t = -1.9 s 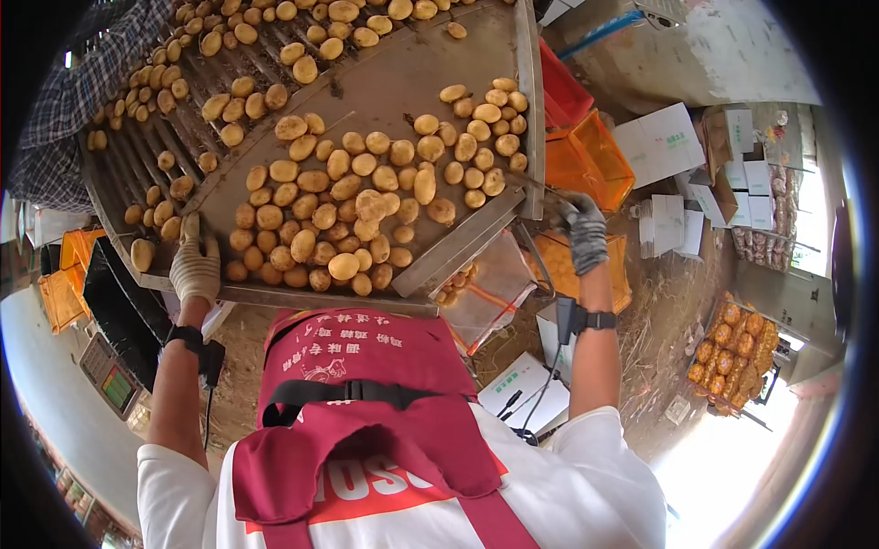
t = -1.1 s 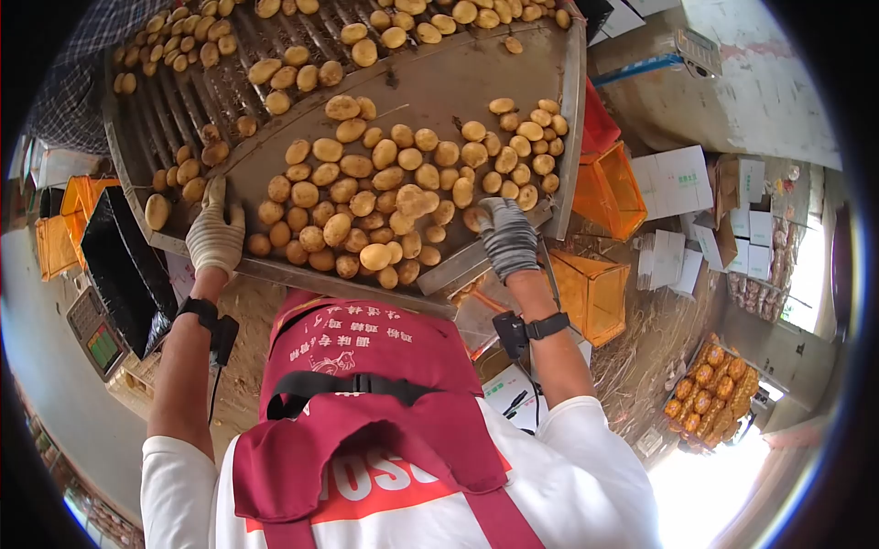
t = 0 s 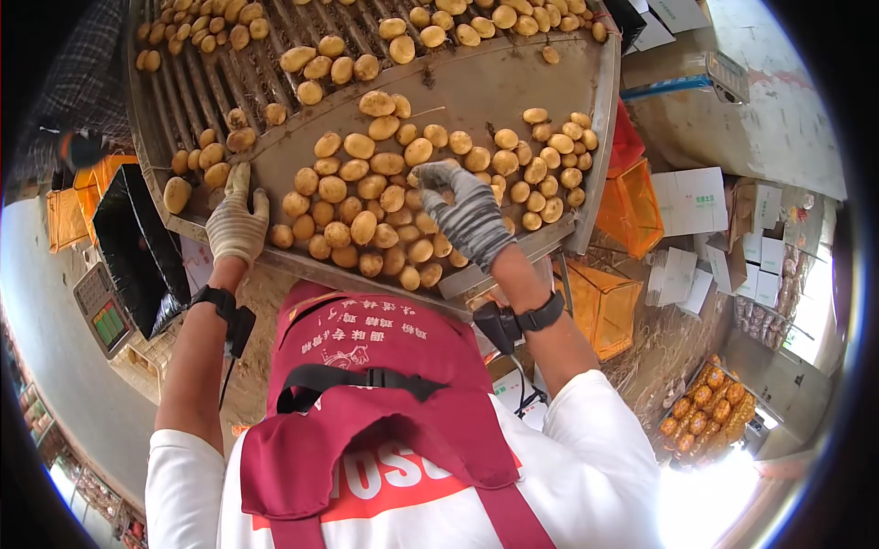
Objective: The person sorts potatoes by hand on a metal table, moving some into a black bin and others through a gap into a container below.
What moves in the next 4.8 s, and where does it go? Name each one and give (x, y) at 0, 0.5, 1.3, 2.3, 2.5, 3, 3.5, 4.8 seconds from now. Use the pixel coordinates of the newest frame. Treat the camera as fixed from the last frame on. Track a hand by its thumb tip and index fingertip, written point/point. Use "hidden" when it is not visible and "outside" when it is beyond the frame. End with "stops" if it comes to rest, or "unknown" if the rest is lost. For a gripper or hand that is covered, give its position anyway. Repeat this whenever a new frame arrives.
handful of large yellow potatoes: (429, 181) (373, 189) (565, 227) (633, 337) hidden hidden hidden hidden
right hand: (416, 193)/(412, 178) (371, 200)/(367, 174) (600, 224)/(572, 205) (650, 345)/(639, 330) (642, 316)/(636, 310) (570, 193)/(580, 176) (457, 188)/(469, 152) (403, 248)/(394, 206)

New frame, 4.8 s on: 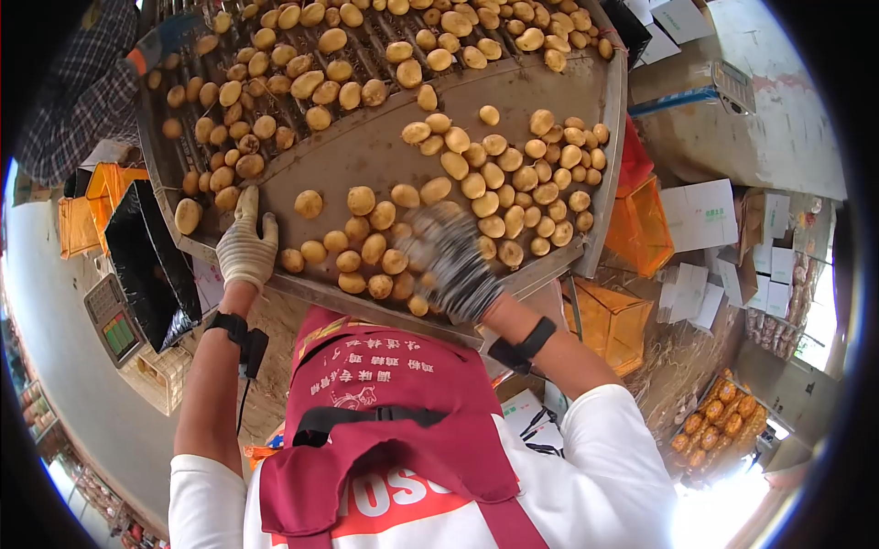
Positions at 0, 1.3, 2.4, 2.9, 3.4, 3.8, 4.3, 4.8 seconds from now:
pair of yellow potatoes: hidden (429, 170) (402, 202) (248, 209) hidden hidden hidden hidden
left hand: (268, 216)/(251, 186) (268, 214)/(251, 182) (267, 217)/(254, 190) (270, 228)/(254, 207) (252, 221)/(247, 196) (266, 216)/(252, 185) stops
right hand: (411, 276)/(402, 235) (423, 171)/(417, 149) (399, 213)/(389, 184) (244, 185)/(233, 186) (274, 192)/(284, 123) (512, 167)/(550, 138) (448, 243)/(454, 205) (557, 123)/(560, 120)

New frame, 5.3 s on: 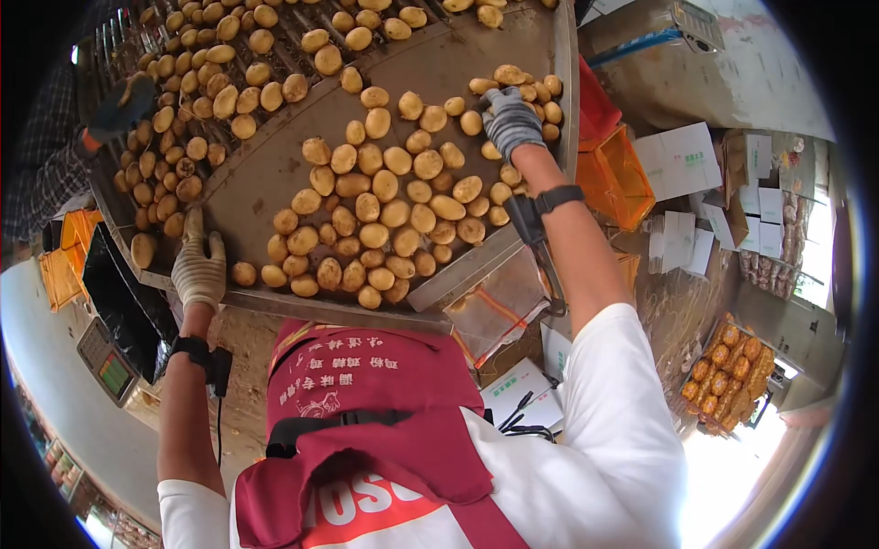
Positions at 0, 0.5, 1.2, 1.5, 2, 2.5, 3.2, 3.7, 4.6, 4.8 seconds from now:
few small potatoes: hidden hidden hidden hidden hidden (485, 173) (653, 94) hidden hidden hidden
right hand: (485, 114)/(489, 98) (469, 227)/(468, 215) (425, 215)/(425, 193) (376, 219)/(367, 200) (320, 274)/(309, 259) (468, 192)/(479, 159) (667, 95)/(663, 100) (438, 141)/(468, 100) (310, 246)/(299, 212) (241, 297)/(228, 267)

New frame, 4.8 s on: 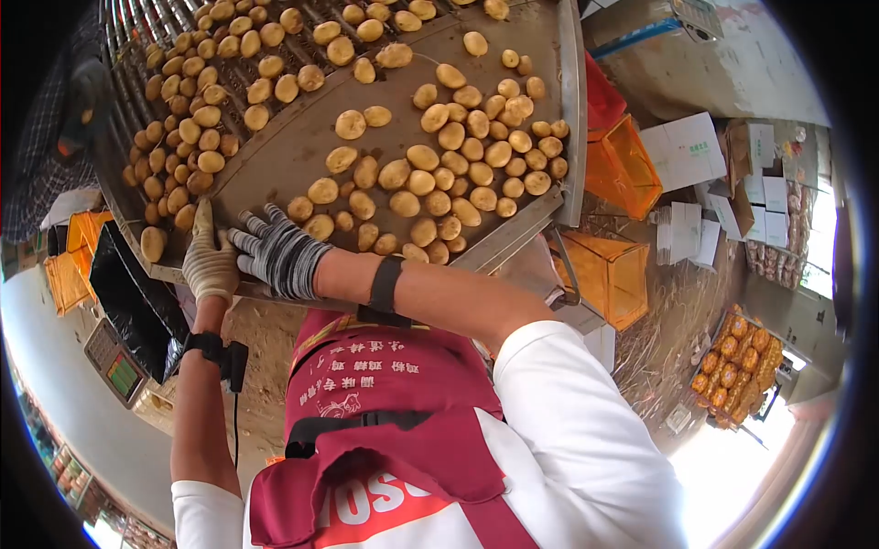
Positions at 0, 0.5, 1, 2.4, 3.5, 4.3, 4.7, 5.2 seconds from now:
cluster of yellow potatoes: hidden (177, 170) (177, 170) (177, 170) (177, 170) (201, 211) (286, 247) (301, 238)
left hand: (222, 227)/(204, 197) (223, 227)/(204, 198) (224, 227)/(203, 198) (228, 229)/(207, 203) (130, 134)/(127, 118) (195, 201)/(215, 189) (234, 205)/(266, 178) (251, 255)/(271, 217)
right hand: (256, 287)/(242, 257) (414, 236)/(404, 203) (478, 55)/(488, 40) (372, 248)/(365, 196) (371, 273)/(396, 236) (375, 270)/(402, 240) stops

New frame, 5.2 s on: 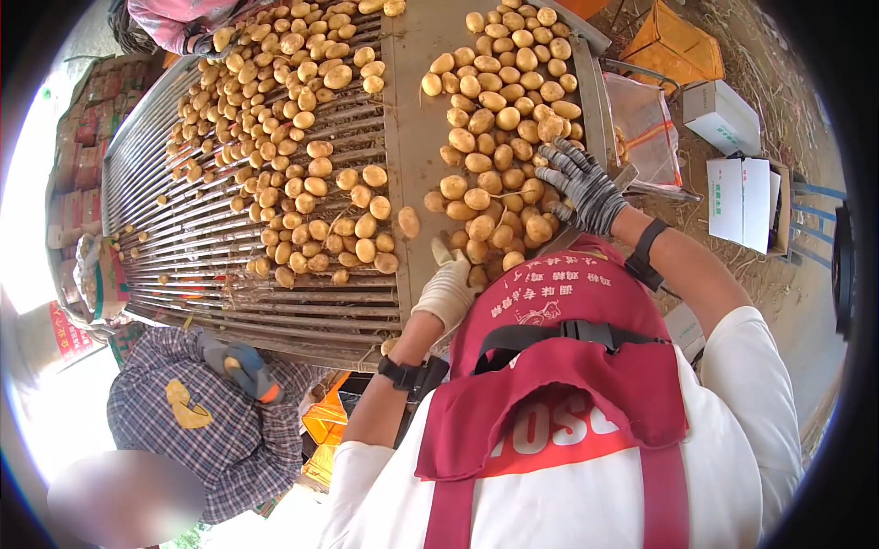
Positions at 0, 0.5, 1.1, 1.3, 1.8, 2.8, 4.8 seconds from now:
left hand: (468, 286)/(455, 252) (321, 249)/(311, 259) (482, 174)/(475, 168) (375, 205)/(344, 183) (352, 181)/(321, 171) (410, 249)/(389, 225) (397, 317)/(399, 290)
right hand: (552, 203)/(543, 168) (553, 202)/(542, 168) (554, 204)/(543, 169) (552, 202)/(543, 169) (552, 203)/(542, 168) (551, 205)/(544, 170) (412, 225)/(401, 193)

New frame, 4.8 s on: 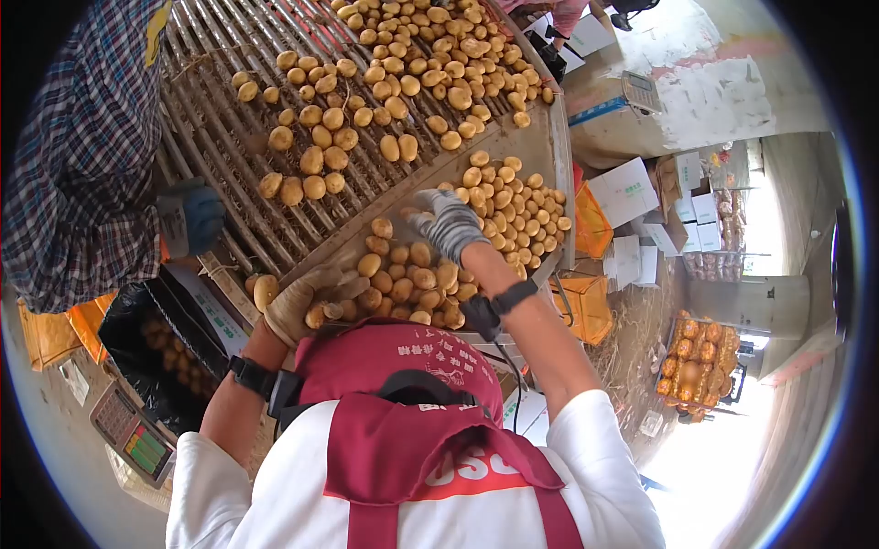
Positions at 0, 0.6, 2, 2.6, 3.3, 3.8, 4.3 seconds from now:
handful of small potatoes: hidden hidden hidden (527, 302) (608, 317) (602, 263) hidden
left hand: (330, 268)/(347, 251) (320, 241)/(355, 249) (393, 242)/(388, 208) (363, 284)/(337, 256) (377, 275)/(356, 247) (346, 278)/(321, 262) (343, 282)/(323, 259)
right hand: (405, 225)/(414, 199) (373, 233)/(371, 213) (410, 237)/(376, 270) (541, 271)/(520, 274) (622, 319)/(613, 309) (620, 264)/(610, 258) (586, 173)/(575, 172)

